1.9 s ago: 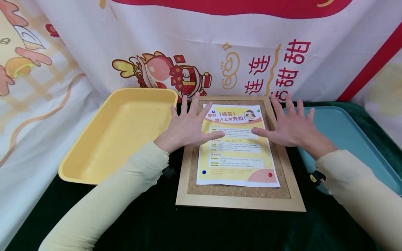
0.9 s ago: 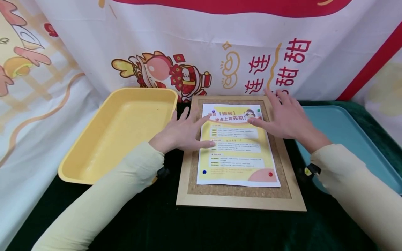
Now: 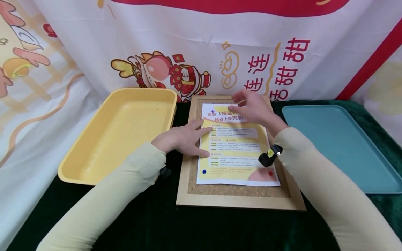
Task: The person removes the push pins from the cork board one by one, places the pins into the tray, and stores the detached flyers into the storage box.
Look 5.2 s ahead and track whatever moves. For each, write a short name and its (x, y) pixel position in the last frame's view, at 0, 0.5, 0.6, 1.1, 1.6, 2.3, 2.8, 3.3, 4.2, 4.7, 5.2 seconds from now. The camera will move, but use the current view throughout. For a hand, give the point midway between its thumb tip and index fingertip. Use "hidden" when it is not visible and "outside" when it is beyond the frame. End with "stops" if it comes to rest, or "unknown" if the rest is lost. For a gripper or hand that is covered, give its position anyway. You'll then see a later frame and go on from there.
right hand: (227, 103) (215, 106) (213, 107) (213, 108) (212, 110) (210, 111) stops

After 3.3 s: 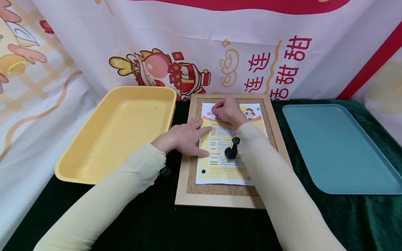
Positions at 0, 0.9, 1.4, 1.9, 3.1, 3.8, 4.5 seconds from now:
purple push pin: (212, 111) hidden hidden (212, 112) (216, 117) (221, 119) (241, 112)
right hand: (209, 111) (209, 111) (210, 112) (210, 112) (214, 116) (219, 118) (238, 112)

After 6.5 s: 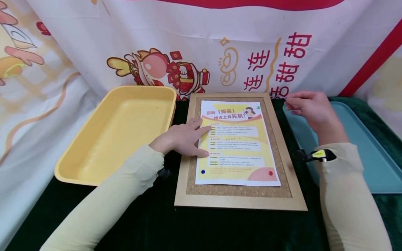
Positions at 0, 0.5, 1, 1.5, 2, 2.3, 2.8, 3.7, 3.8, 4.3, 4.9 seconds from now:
purple push pin: (285, 102) hidden hidden hidden hidden hidden hidden (296, 114) stops
right hand: (280, 97) (289, 102) (292, 107) (294, 109) (293, 110) (292, 111) (294, 110) stops

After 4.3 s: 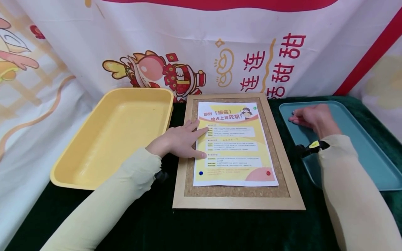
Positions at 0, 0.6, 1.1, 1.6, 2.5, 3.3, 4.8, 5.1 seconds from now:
right hand: (291, 110) (292, 110) (290, 109) (287, 107) (274, 100) (253, 101) (252, 107) (252, 107)

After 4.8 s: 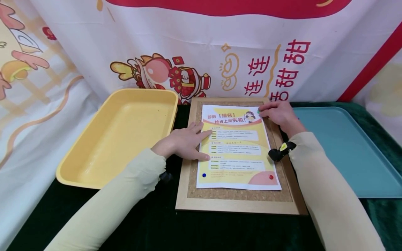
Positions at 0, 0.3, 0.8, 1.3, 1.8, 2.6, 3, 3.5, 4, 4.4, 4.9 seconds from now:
green push pin: (259, 112) (259, 112) (259, 112) (258, 112) (259, 113) (260, 114) (263, 114) (263, 114) (264, 114) (264, 114) (278, 109)
right hand: (256, 111) (255, 111) (256, 111) (256, 112) (256, 113) (256, 114) (258, 113) (259, 113) (260, 114) (261, 112) (275, 106)

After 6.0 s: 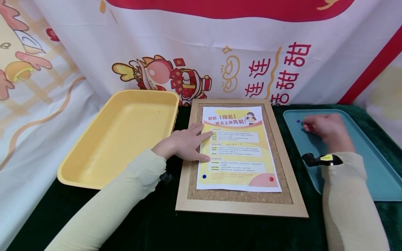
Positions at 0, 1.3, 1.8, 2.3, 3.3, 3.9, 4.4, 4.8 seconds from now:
right hand: (300, 117) (300, 119) (301, 119) (303, 118) (302, 119) (300, 118) (294, 109) (281, 105)

